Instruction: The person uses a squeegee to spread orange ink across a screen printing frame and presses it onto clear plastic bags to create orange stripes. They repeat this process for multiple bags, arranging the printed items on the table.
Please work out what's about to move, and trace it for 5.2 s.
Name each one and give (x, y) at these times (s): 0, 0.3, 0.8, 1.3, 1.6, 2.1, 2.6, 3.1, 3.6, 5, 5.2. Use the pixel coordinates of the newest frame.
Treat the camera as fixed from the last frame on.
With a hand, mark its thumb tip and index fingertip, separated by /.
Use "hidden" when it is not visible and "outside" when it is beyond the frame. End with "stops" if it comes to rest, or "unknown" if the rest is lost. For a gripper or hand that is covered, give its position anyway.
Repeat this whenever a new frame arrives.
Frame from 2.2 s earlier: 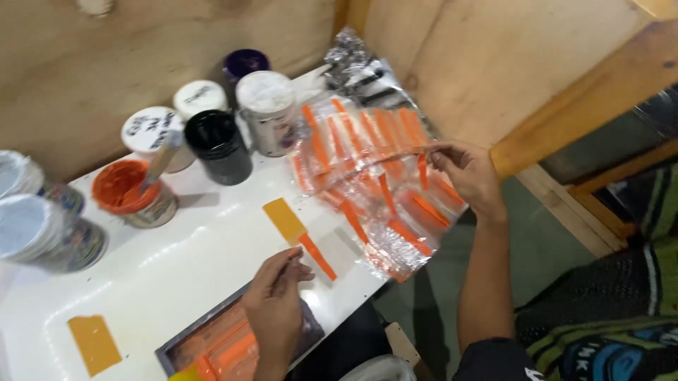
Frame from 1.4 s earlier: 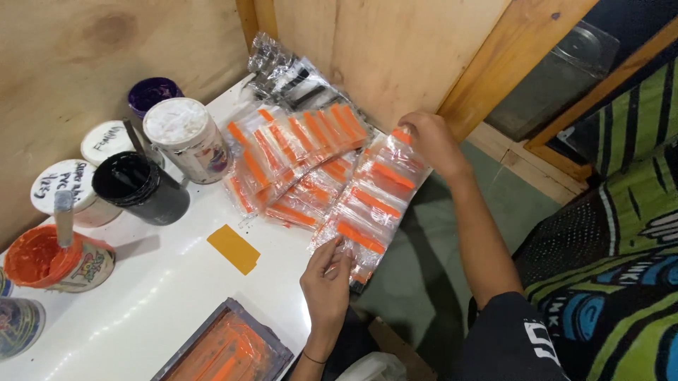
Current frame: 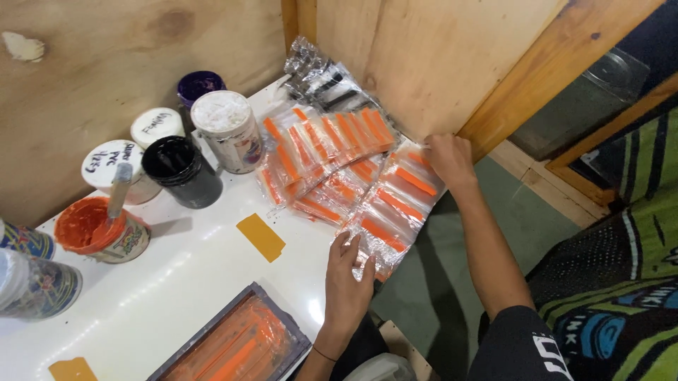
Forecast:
orange-striped plastic bag strip: (398, 210) (383, 204) stops
clear plastic bag strip: hidden hidden hidden hidden hidden outside outside outside outside (5, 374) (23, 368)
left hand: (370, 257)/(359, 234) (339, 264)/(335, 242) (101, 336)/(93, 323) outside outside outside outside outside outside outside outside
right hand: (432, 150)/(437, 158) (423, 137)/(420, 129) (164, 304)/(145, 298) outside outside outside outside outside outside (62, 334)/(43, 328) (86, 323)/(70, 315)

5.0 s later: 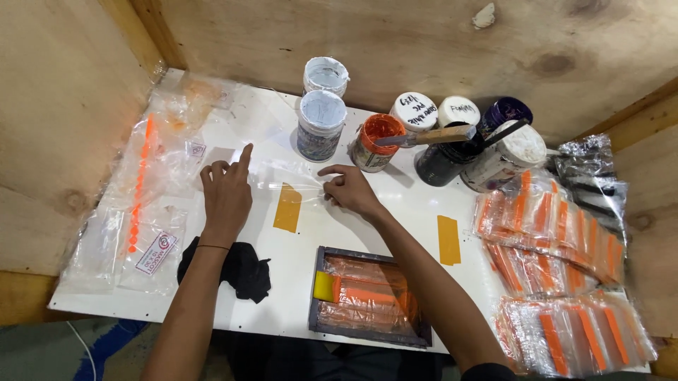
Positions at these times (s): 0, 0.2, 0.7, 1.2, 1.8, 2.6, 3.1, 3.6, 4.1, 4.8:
clear plastic bag strip: (288, 180) (298, 186) (334, 202) (356, 211) (373, 223) (366, 222) stops
stack of clear plastic bags: (222, 165) (222, 165) (252, 176) (221, 171) (216, 175) stops
black cloth: (231, 269) (231, 269) (231, 269) (231, 269) (231, 269) (231, 269) (232, 266) (240, 263) stops
left hand: (239, 183)/(248, 150) (243, 183)/(254, 153) (283, 191)/(292, 182) (249, 183)/(254, 175) (314, 220)/(319, 194) (260, 229)/(258, 225) (243, 253)/(236, 239) (254, 247)/(245, 255) (253, 252)/(241, 255) (246, 252)/(236, 245)
right hand: (327, 189)/(319, 175) (344, 197)/(335, 182) (380, 213)/(373, 201) (410, 223)/(401, 208) (434, 235)/(432, 209) (283, 250)/(272, 239) (253, 251)/(251, 246) (253, 247)/(249, 240) (251, 250)/(248, 242) (261, 246)/(258, 236)

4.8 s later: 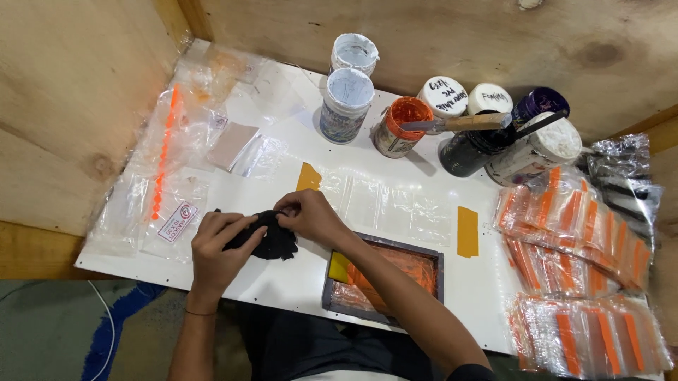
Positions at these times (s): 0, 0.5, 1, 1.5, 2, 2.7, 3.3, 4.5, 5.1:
black cloth: (260, 234) (258, 235) (255, 237) (237, 241) stops
screen printing frame: (383, 280) (383, 280) (383, 280) (381, 279) (384, 244) (395, 244) (346, 199) (334, 194) (334, 194)
yellow squeegee: (340, 267) (340, 267) (340, 267) (338, 266) (380, 191) (392, 191) (359, 157) (346, 155) (342, 154)
left hand: (264, 225)/(255, 218) (256, 225)/(254, 222) (262, 214)/(278, 203) (323, 192)/(329, 182) (320, 193)/(325, 183) (317, 193)/(323, 184) (304, 166)/(306, 161) (304, 174)/(303, 174) (314, 175)/(310, 161)
right hand: (279, 221)/(276, 211) (283, 228)/(274, 222) (334, 228)/(330, 216) (371, 245)/(368, 235) (408, 203)/(406, 199) (420, 203)/(419, 203) (382, 180)/(387, 184) (367, 176)/(376, 179) (349, 153)/(350, 143)

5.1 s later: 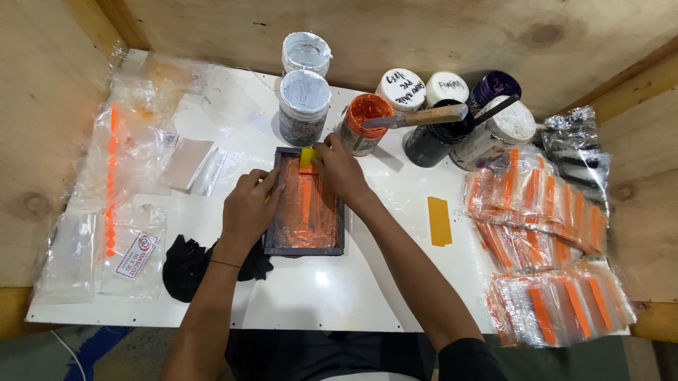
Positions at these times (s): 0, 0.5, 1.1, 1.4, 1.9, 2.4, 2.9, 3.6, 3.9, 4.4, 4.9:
yellow squeegee: (308, 160) (307, 171) (306, 198) (305, 213) (306, 228) (311, 163) (311, 155) stops
right hand: (315, 158)/(315, 147) (315, 177)/(308, 169) (316, 204)/(308, 201) (313, 221)/(307, 216) (318, 235)/(311, 230) (320, 161)/(309, 154) (363, 195)/(360, 186) (358, 206)/(355, 189) stops

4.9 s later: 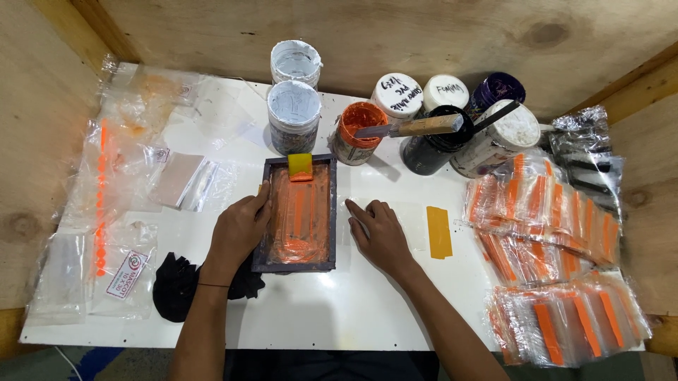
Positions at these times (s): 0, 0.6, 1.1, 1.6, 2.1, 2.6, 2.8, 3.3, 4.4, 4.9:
screen printing frame: (297, 214) (308, 218) (319, 221) (348, 214) (343, 219) stops
yellow squeegee: (300, 166) (313, 167) (321, 170) (349, 167) (342, 172) (341, 174) (341, 174) (341, 174) (340, 176) (335, 176)
left hand: (268, 205)/(268, 185) (279, 207)/(279, 185) (288, 211)/(284, 189) (282, 210)/(283, 203) (281, 211)/(284, 205) (281, 211)/(284, 205) (282, 211)/(284, 203) (282, 211)/(284, 204) (295, 210)/(295, 209) (345, 273)/(345, 265)
right hand: (352, 220)/(347, 205) (352, 221)/(349, 210) (349, 221)/(362, 197) (379, 212)/(383, 194) (369, 212)/(374, 195) (367, 213)/(372, 195) (367, 215)/(373, 197) (367, 215)/(373, 198) (346, 187)/(343, 167) (345, 173)/(344, 166)

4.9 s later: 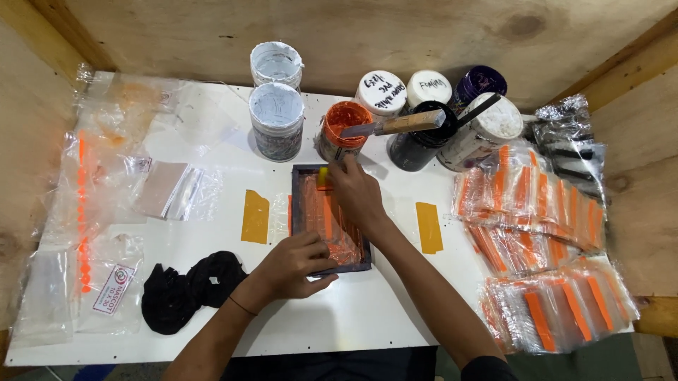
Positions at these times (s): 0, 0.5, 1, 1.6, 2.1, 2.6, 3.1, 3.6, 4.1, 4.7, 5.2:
yellow squeegee: (324, 178) (326, 197) (328, 223) (334, 250) (334, 205) (326, 178) stops
left hand: (338, 275)/(338, 266) (338, 273)/(337, 272) (341, 274)/(337, 272) (340, 276)/(337, 273) (339, 276)/(337, 274) (337, 276)/(335, 272) (274, 205)/(279, 200) (279, 211)/(281, 202) stops
right hand: (334, 174)/(333, 167) (326, 201)/(324, 201) (333, 237)/(328, 228) (339, 260)/(334, 258) (342, 207)/(333, 203) (329, 174)/(337, 168) (357, 202)/(366, 185) stops

